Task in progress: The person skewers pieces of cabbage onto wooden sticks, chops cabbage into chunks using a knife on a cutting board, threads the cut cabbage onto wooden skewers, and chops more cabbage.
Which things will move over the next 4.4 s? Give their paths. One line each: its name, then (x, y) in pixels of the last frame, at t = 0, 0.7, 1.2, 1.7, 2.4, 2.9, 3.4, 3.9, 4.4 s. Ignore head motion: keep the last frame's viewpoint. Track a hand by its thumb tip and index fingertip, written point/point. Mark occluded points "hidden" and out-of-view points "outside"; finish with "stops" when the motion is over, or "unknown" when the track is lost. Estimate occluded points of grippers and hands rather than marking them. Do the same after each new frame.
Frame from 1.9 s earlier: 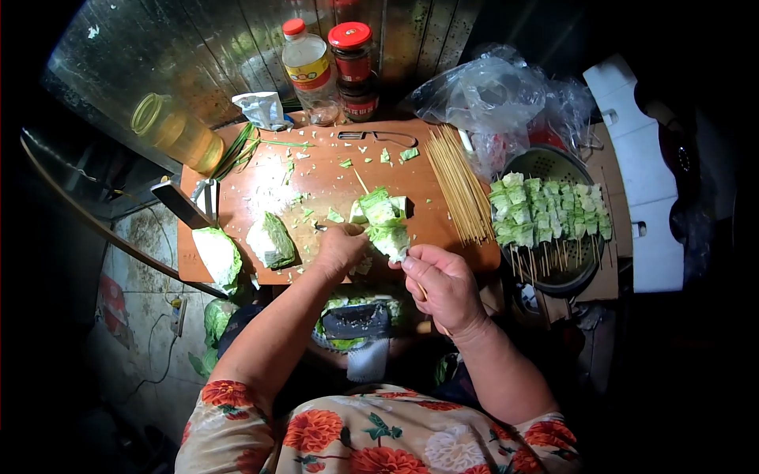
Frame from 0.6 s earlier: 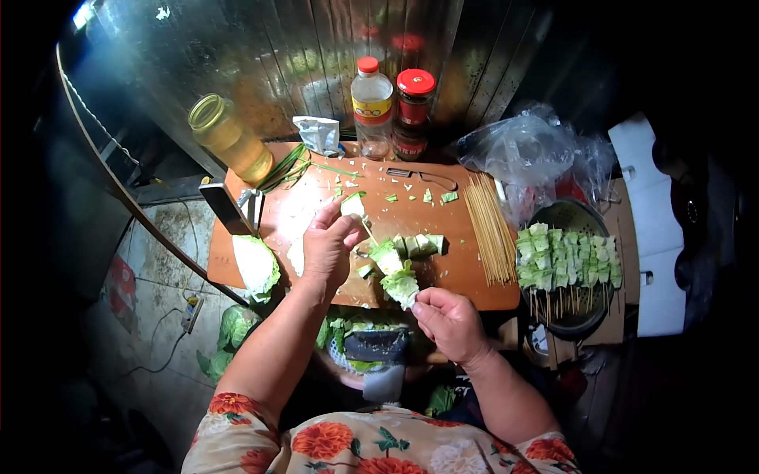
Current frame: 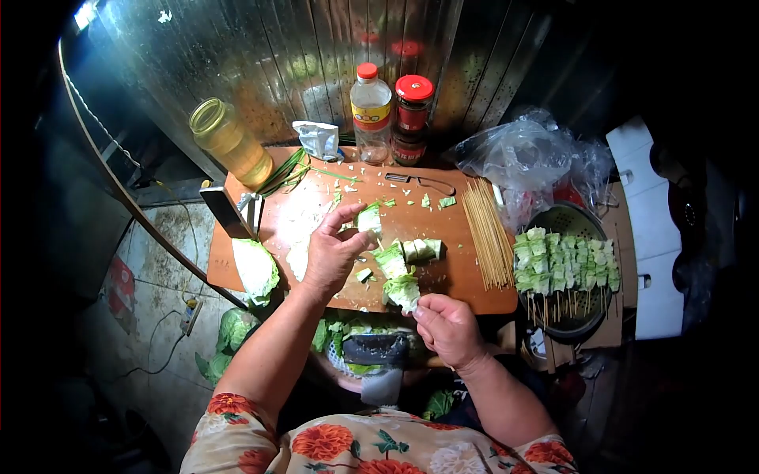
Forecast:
wooden skewer loaded with cabbage: (396, 275) (401, 273) (366, 274) (355, 281) (366, 283) (432, 247) (444, 246) (386, 264) (370, 263)
leafy cabbage piece: (369, 220) (385, 231) (348, 237) (338, 242) (354, 248) (426, 215) (438, 218) (373, 236) (356, 237)
pale cabbage piece: (409, 250) (409, 250) (409, 250) (409, 250) (409, 250) (409, 250) (387, 233) (360, 212) (341, 205)
left hand: (370, 234)/(363, 208) (380, 241)/(379, 225) (328, 211)/(356, 212) (326, 220)/(345, 230) (340, 225)/(361, 239) (391, 238)/(386, 231) (397, 255)/(392, 252) (356, 212)/(352, 204) (344, 214)/(337, 198)
right hand: (416, 312)/(409, 319) (417, 309)/(413, 317) (390, 314)/(388, 322) (378, 322)/(373, 328) (379, 314)/(369, 321) (442, 289)/(430, 295) (458, 290)/(444, 295) (408, 307)/(396, 315) (393, 306)/(383, 316)

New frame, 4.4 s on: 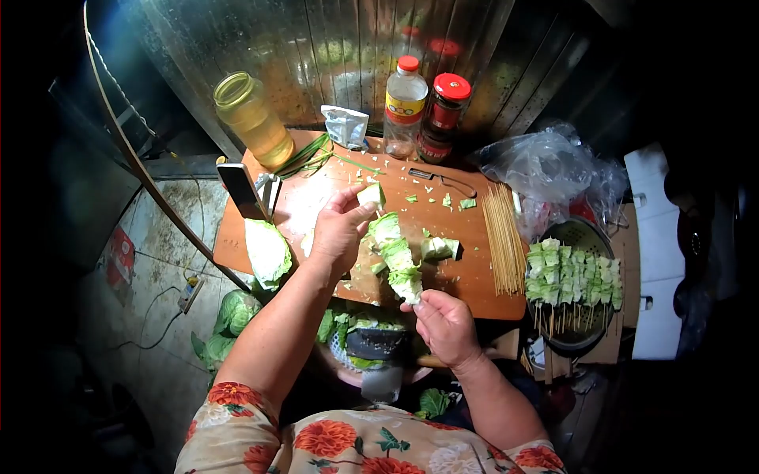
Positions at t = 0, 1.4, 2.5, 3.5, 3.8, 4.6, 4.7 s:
wooden skewer loaded with cabbage: (397, 257) (384, 249) (387, 251) (378, 254) (376, 245) (373, 253) (374, 254)
leafy cabbage piece: (385, 230) (380, 221) (382, 224) hidden hidden (364, 230) (366, 232)
pale cabbage piece: (371, 196) (371, 197) (375, 205) (351, 193) (359, 192) (357, 205) (359, 207)
left hand: (372, 205)/(365, 187) (369, 199)/(363, 192) (370, 207)/(368, 199) (365, 196)/(355, 183) (381, 207)/(388, 211) (331, 187)/(361, 192) (348, 190)/(370, 197)
right hand: (417, 303)/(405, 312) (398, 305)/(387, 313) (396, 292)/(385, 301) (396, 309)/(395, 315) (395, 302)/(392, 310) (397, 310)/(390, 314) (396, 313)/(389, 315)

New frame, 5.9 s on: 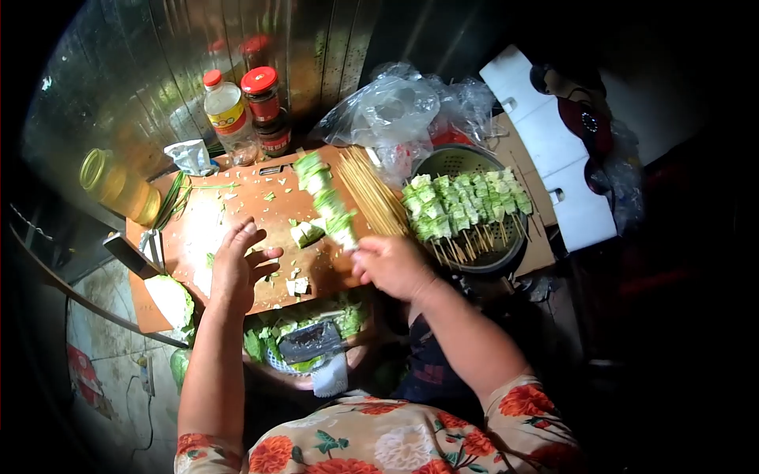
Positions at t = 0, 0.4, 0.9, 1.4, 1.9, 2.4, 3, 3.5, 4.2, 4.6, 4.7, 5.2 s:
wooden skewer loaded with cabbage: (327, 201) (468, 206) (494, 197) stops
thin wooden skewer: hidden hidden hidden hidden hidden hidden hidden (320, 251) (262, 260) (260, 258) (260, 257) (282, 235)
square cabbage piece: (300, 236) (300, 236) (300, 236) (300, 236) (300, 236) (300, 235) (281, 241) (251, 230) (217, 221) (216, 214) (221, 214) (291, 244)
left hand: (245, 223)/(249, 221) (277, 251)/(280, 241) (291, 259)/(292, 248) (280, 261)/(281, 249) (279, 239)/(275, 233) (301, 240)/(289, 239) (289, 247)/(282, 240) (249, 233)/(246, 224) (216, 228)/(210, 214) (218, 225)/(209, 208) (221, 226)/(212, 208) (288, 264)/(286, 236)
right hand: (354, 256)/(346, 258) (476, 243)/(477, 248) (504, 226)/(502, 226) (503, 231)/(508, 228) (335, 252)/(336, 232) (371, 237)/(373, 226) (374, 228)/(378, 230) (321, 260)/(330, 261) (303, 298)/(304, 295) (289, 287)/(287, 287) (288, 287)/(286, 287) (304, 259)/(306, 271)

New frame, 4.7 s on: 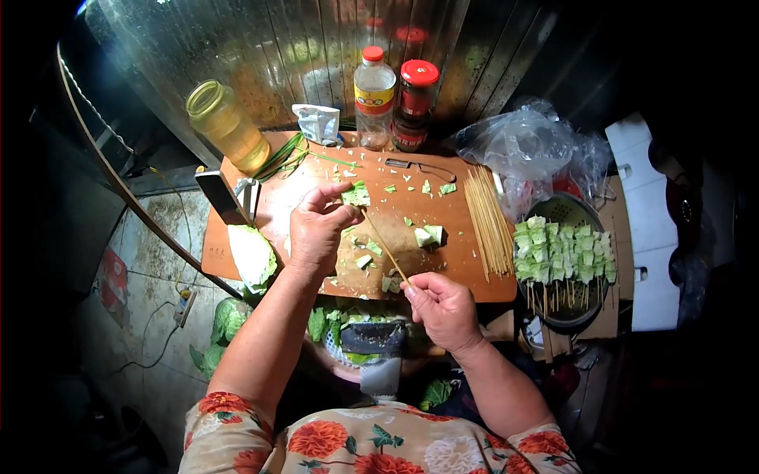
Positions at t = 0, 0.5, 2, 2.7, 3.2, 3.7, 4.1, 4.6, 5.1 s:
thin wooden skewer: (388, 251) (417, 237) (426, 251) (396, 251) (407, 254) (417, 230) (416, 222) stops
square cabbage piece: (356, 194) (426, 250) (439, 267) (411, 270) (416, 270) (427, 253) (425, 246) (426, 250) (425, 253)
layered cabbage piece: (423, 236) hidden (388, 196) (352, 190) (380, 201) (418, 228) (416, 221) (416, 226) (414, 228)
left hand: (353, 206)/(347, 185) (420, 269)/(425, 240) (381, 199)/(381, 189) (354, 199)/(345, 182) (375, 211)/(372, 190) (388, 222)/(393, 211) (366, 217)/(380, 226) (380, 233)/(383, 258) (388, 238)/(382, 274)
right hand: (408, 290)/(403, 289) (433, 268)/(430, 280) (445, 288)/(445, 294) (420, 291)/(419, 293) (421, 290)/(419, 296) (431, 271)/(430, 281) (432, 267)/(432, 276) (433, 274)/(429, 277) (432, 276)/(424, 274)

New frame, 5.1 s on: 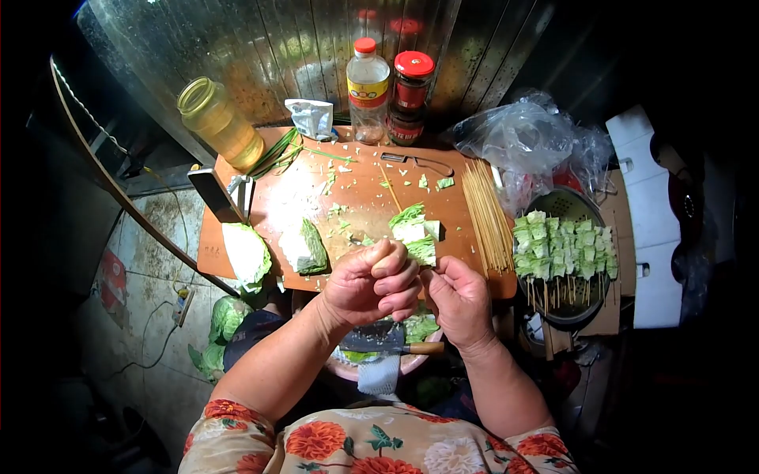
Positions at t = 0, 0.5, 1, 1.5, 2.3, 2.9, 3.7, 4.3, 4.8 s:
thin wooden skewer: (406, 222) (465, 196) (496, 212) (503, 219) (393, 241) (393, 239) (428, 235) (459, 248) (459, 248)
square cabbage piece: (420, 250) (468, 216) (501, 238) (509, 242) (408, 266) (404, 268) (434, 247) (461, 255) (461, 255)
layered cabbage piece: (408, 224) (463, 190) (495, 209) (502, 215) (394, 241) (392, 239) (427, 230) (455, 242) (455, 242)
triangular cabbage piece: (433, 229) (433, 229) (433, 229) (409, 211) (357, 174) (370, 179) (418, 216) (451, 229) (451, 229)
left hand: (380, 235)/(374, 273) (377, 213)/(387, 218) (425, 222)/(420, 216) (434, 233)/(425, 223) (349, 182)/(340, 170) (353, 187)/(357, 171) (368, 228)/(355, 192) (294, 233)/(283, 208) (293, 245)/(285, 223)
right hand: (427, 274)/(419, 272) (468, 236)/(462, 244) (500, 259)/(495, 264) (509, 266)/(503, 265) (419, 291)/(416, 289) (413, 290)/(407, 288) (440, 264)/(438, 271) (402, 274)/(409, 263) (371, 266)/(370, 251)

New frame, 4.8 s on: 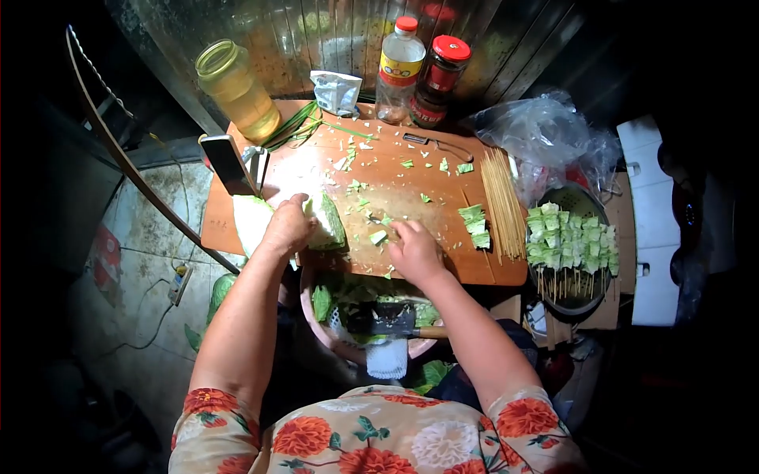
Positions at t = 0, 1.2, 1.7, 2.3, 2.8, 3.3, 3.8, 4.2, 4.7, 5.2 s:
green cabbage wedge: (324, 222) (364, 232) (378, 230) (381, 230) (353, 221) (316, 212) stops
white inner cabbage chunk: hidden hidden hidden (391, 228) (414, 227) (380, 253) (398, 251) (395, 253) (384, 241) (383, 240)
cleaver with wooden handle: (381, 319) (381, 319) (381, 319) (381, 319) (381, 319) (381, 319) (381, 319) (386, 321) (420, 238) (398, 239)
left hand: (312, 221)/(303, 197) (357, 249)/(346, 216) (376, 246)/(362, 220) (379, 241)/(366, 215) (348, 215)/(336, 202) (295, 206)/(285, 186) (383, 250)/(387, 229) (389, 259)/(380, 250) (377, 239)/(366, 244) (384, 243)/(367, 246)
right hand: (391, 245)/(391, 230) (371, 244)/(380, 219) (382, 248)/(392, 218) (391, 246)/(395, 218) (411, 238)/(408, 214) (398, 264)/(387, 242) (428, 339)/(425, 330) (442, 341)/(443, 332) (442, 303)/(444, 302) (417, 309)/(421, 308)

